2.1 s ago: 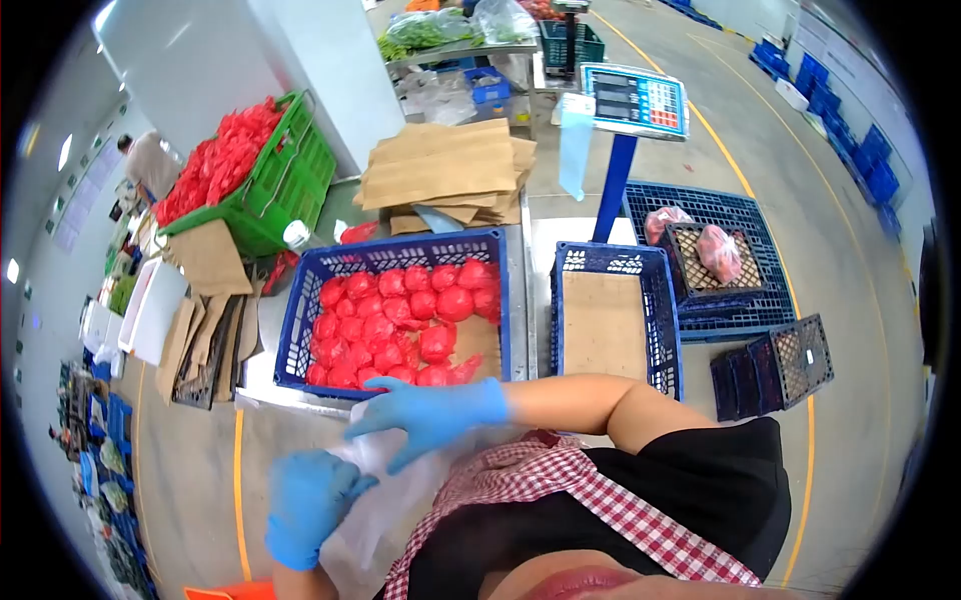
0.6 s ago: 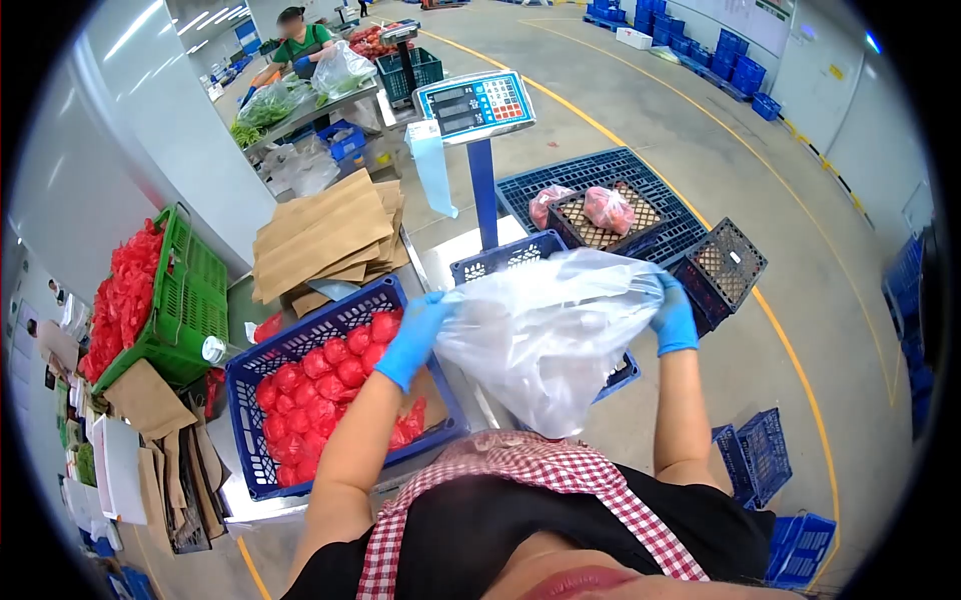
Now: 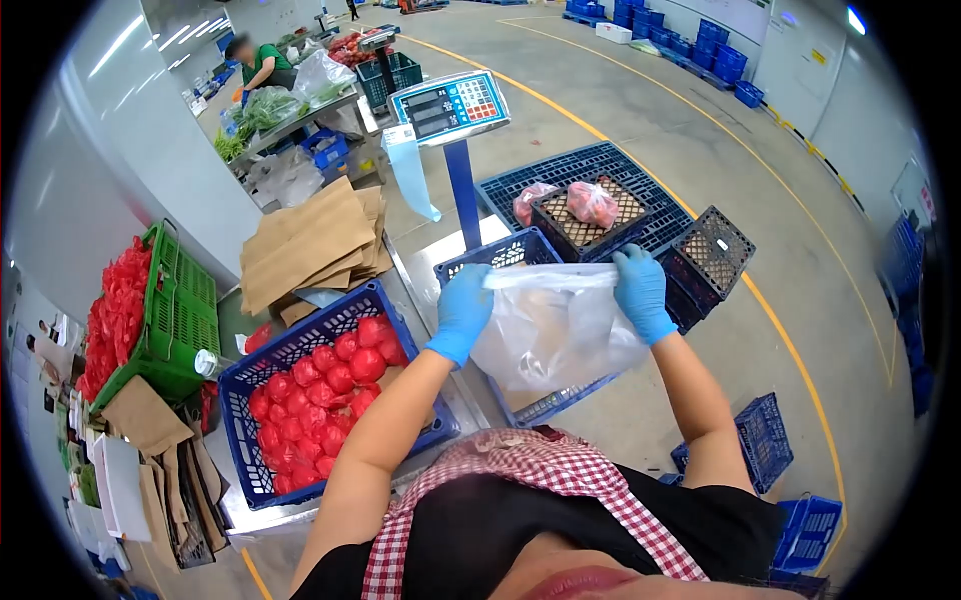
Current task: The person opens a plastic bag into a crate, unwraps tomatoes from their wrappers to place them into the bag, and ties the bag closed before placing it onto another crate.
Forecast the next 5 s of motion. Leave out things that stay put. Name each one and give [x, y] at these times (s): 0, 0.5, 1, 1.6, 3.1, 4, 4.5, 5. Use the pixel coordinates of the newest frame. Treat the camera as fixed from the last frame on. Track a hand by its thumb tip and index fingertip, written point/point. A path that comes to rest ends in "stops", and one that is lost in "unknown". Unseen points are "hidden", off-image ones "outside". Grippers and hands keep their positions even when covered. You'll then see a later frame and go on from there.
clear plastic bag: [553, 322] [558, 96] [549, 367] [525, 352] [533, 342] stops
left hand: [491, 286]/[490, 270] [456, 134]/[456, 109] [497, 327]/[499, 329] [355, 366]/[334, 350] [291, 383]/[280, 370] [297, 374]/[281, 357] [283, 359]/[280, 357] [283, 381]/[290, 371]
right hand: [621, 263]/[620, 262] [641, 148]/[652, 119] [596, 311]/[597, 313] [509, 314]/[513, 281] [363, 411]/[360, 405] [326, 398]/[321, 395] [346, 370]/[344, 360] [272, 400]/[265, 375]

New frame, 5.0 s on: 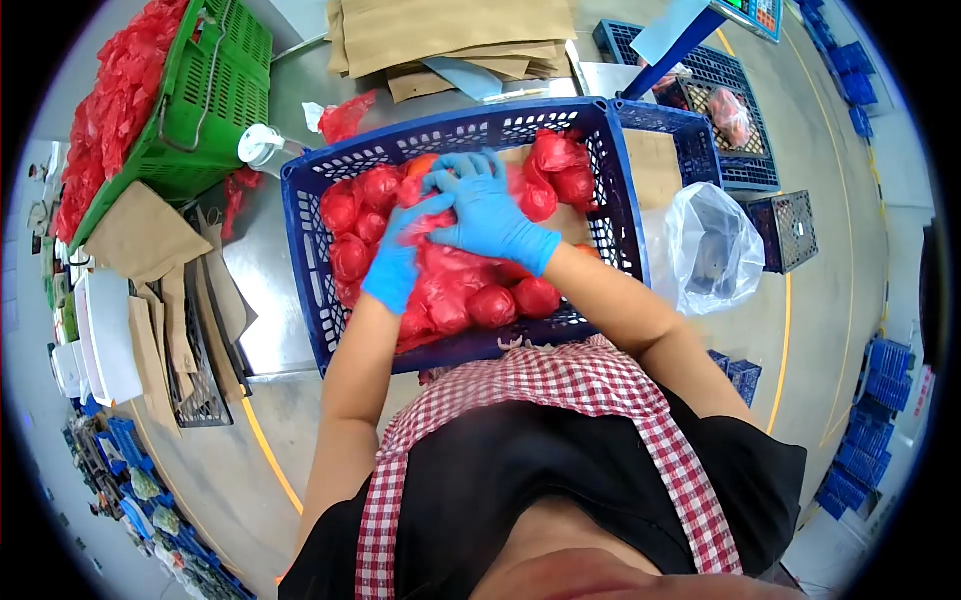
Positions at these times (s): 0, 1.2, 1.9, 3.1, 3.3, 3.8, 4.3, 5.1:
bunch of red plastic wrappers: [443, 258] [398, 252] [409, 224] [403, 318] [402, 322] [402, 344] [411, 331] [424, 361]
left hand: [444, 197]/[444, 178] [429, 220]/[416, 187] [405, 185]/[403, 165] [403, 270]/[410, 254] [402, 274]/[407, 257] [413, 312]/[430, 270] [424, 304]/[433, 293] [462, 305]/[455, 299]
right hand: [434, 231]/[426, 188] [513, 172]/[525, 176] [490, 213]/[494, 199] [569, 154]/[570, 158] [513, 168]/[508, 157] [461, 248]/[473, 226] [520, 181]/[521, 177] [579, 177]/[576, 169]

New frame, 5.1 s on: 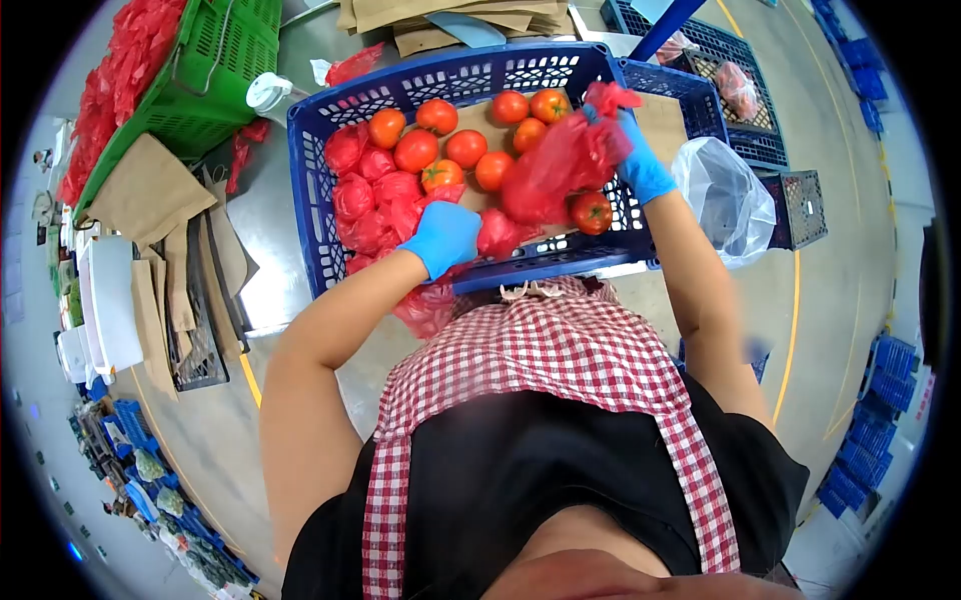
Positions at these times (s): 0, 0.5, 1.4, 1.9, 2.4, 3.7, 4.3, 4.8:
bunch of red plastic wrappers: [426, 300] [416, 265] [145, 56] [162, 23] [166, 30] hidden hidden hidden
orange-red tomato with green stem: [443, 178] [443, 178] [443, 178] [443, 178] [443, 178] [457, 188] [461, 157] [691, 226]
red tomato: hidden hidden [497, 168] [497, 168] [497, 168] [497, 163] [478, 134] [721, 203]
red tomato: hidden hidden [513, 204] [513, 204] [513, 204] [554, 201] [707, 193] [695, 182]
red tomato: hidden hidden [483, 232] [483, 232] [483, 232] [521, 217] [706, 221] [683, 218]
left hand: [467, 242]/[460, 237] [444, 203]/[439, 199] unknown
right hand: [583, 109]/[581, 103] [462, 226]/[462, 210] [492, 98]/[498, 65] [533, 127]/[537, 100] [556, 132]/[552, 115] [563, 255]/[552, 224] [713, 192]/[702, 200] [695, 207]/[683, 219]

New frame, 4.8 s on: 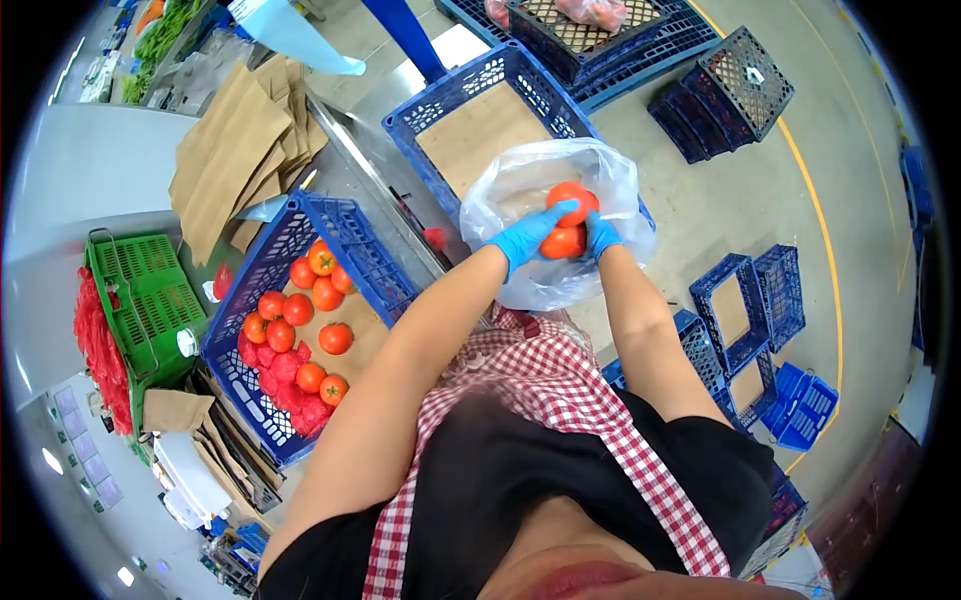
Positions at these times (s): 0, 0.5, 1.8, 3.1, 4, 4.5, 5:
orange-red tomato with green stem: [562, 240] [538, 214] [538, 214] hidden hidden hidden hidden
red tomato: [571, 202] [516, 189] hidden hidden hidden hidden hidden
red tomato: [545, 239] [520, 250] [520, 250] hidden hidden hidden hidden
orange-red tomato: [323, 258] hidden [287, 291] hidden hidden hidden hidden
red tomato: [303, 273] hidden [297, 302] hidden hidden hidden hidden
red tomato: [327, 294] hidden [299, 305] hidden hidden hidden hidden
red tomato: [311, 378] hidden hidden hidden [310, 367] [332, 307] [504, 190]
orange-red tomato: [333, 390] [333, 390] [333, 390] hidden [333, 385] [309, 329] [520, 212]
red tomato with stem: [399, 332] [399, 332] [399, 332] [399, 332] [389, 347] [435, 191] [556, 238]
red tomato: [379, 312] [379, 312] [379, 312] [379, 312] [370, 324] [427, 212] [557, 210]
left hand: [572, 203]/[576, 215] [343, 234]/[337, 207] [307, 309]/[277, 294] [302, 227]/[304, 203] [338, 403]/[323, 372] [305, 360]/[323, 299] [529, 224]/[521, 192]
right hand: [571, 203]/[575, 215] [567, 203]/[561, 206] [285, 325]/[290, 292] [546, 204]/[545, 207] [407, 347]/[385, 329] [434, 203]/[421, 181] [558, 205]/[558, 207]

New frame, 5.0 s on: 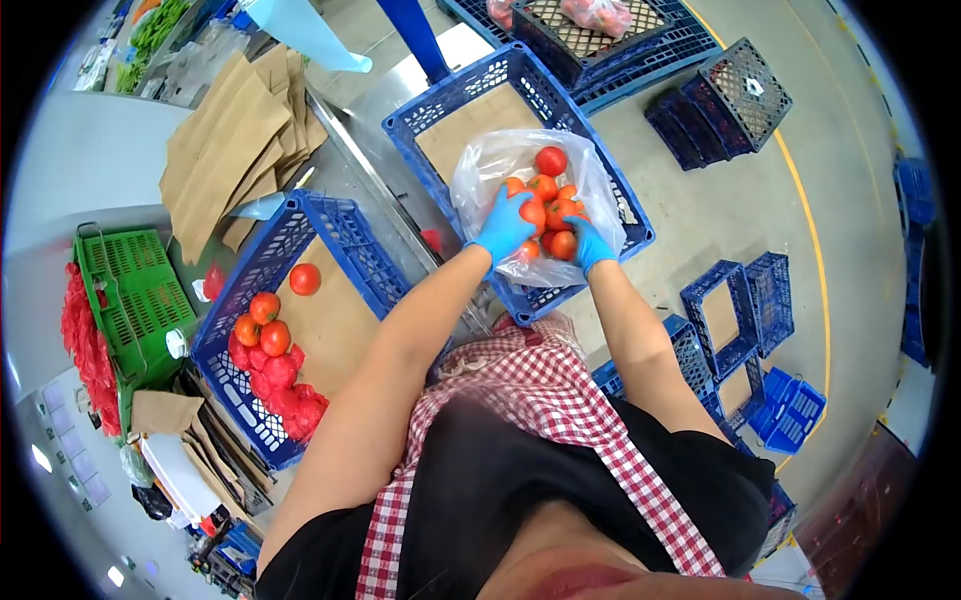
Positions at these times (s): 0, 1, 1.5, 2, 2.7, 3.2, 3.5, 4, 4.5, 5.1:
small bunch of red plastic wrappers: hidden hidden hidden hidden hidden hidden hidden [272, 388] [246, 366] [251, 414]
red tomato: [305, 279] [304, 275] [500, 183] [573, 202] hidden hidden hidden hidden hidden hidden
red tomato: [264, 307] [263, 307] [278, 312] [523, 173] [564, 183] hidden hidden hidden hidden hidden
red tomato: [275, 337] [276, 333] [293, 336] [494, 232] [533, 187] hidden hidden hidden hidden hidden
left hand: [540, 228]/[531, 195] [282, 325]/[251, 306] [271, 315]/[264, 301] [525, 179]/[521, 158] [470, 207]/[475, 193] [294, 392]/[257, 388] [293, 387]/[266, 371] [296, 390]/[289, 381] [246, 355]/[228, 349] [227, 388]/[218, 377]
right hand: [566, 209]/[565, 211] [309, 305]/[286, 283] [489, 184]/[484, 167] [568, 195]/[574, 188] [572, 203]/[569, 200] [314, 305]/[306, 288] [288, 407]/[268, 374] [300, 322]/[311, 320] [276, 370]/[257, 361] [278, 433]/[281, 419]

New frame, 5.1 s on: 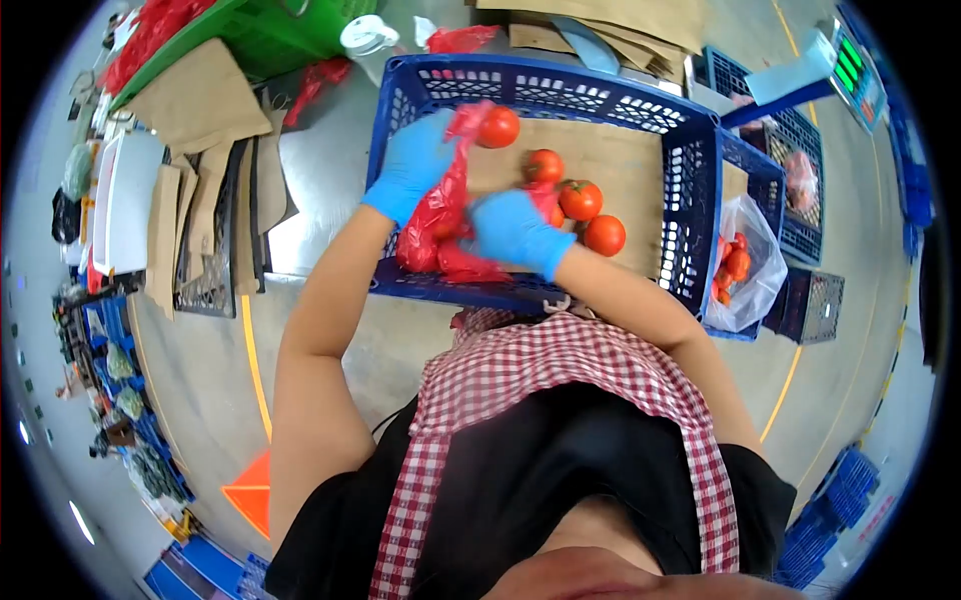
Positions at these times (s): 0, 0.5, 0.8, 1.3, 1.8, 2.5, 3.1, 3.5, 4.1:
small bunch of red plastic wrappers: [443, 187] [401, 259] [415, 242] [489, 220] [306, 21] outside [227, 5] outside [257, 18]
red tomato: [604, 235] [604, 235] [604, 235] [604, 235] [604, 235] [604, 235] [649, 175] [623, 184] [620, 179]
left hand: [459, 135]/[448, 114] [427, 269]/[423, 243] [452, 219]/[441, 209] [487, 144]/[515, 136] outside outside outside outside outside
right hand: [468, 236]/[483, 225] [485, 250]/[490, 231] [521, 244]/[524, 240] [500, 158]/[493, 137] [530, 110]/[532, 61] [604, 160]/[601, 143] [586, 244]/[581, 181] [587, 255]/[591, 212] [586, 246]/[592, 209]

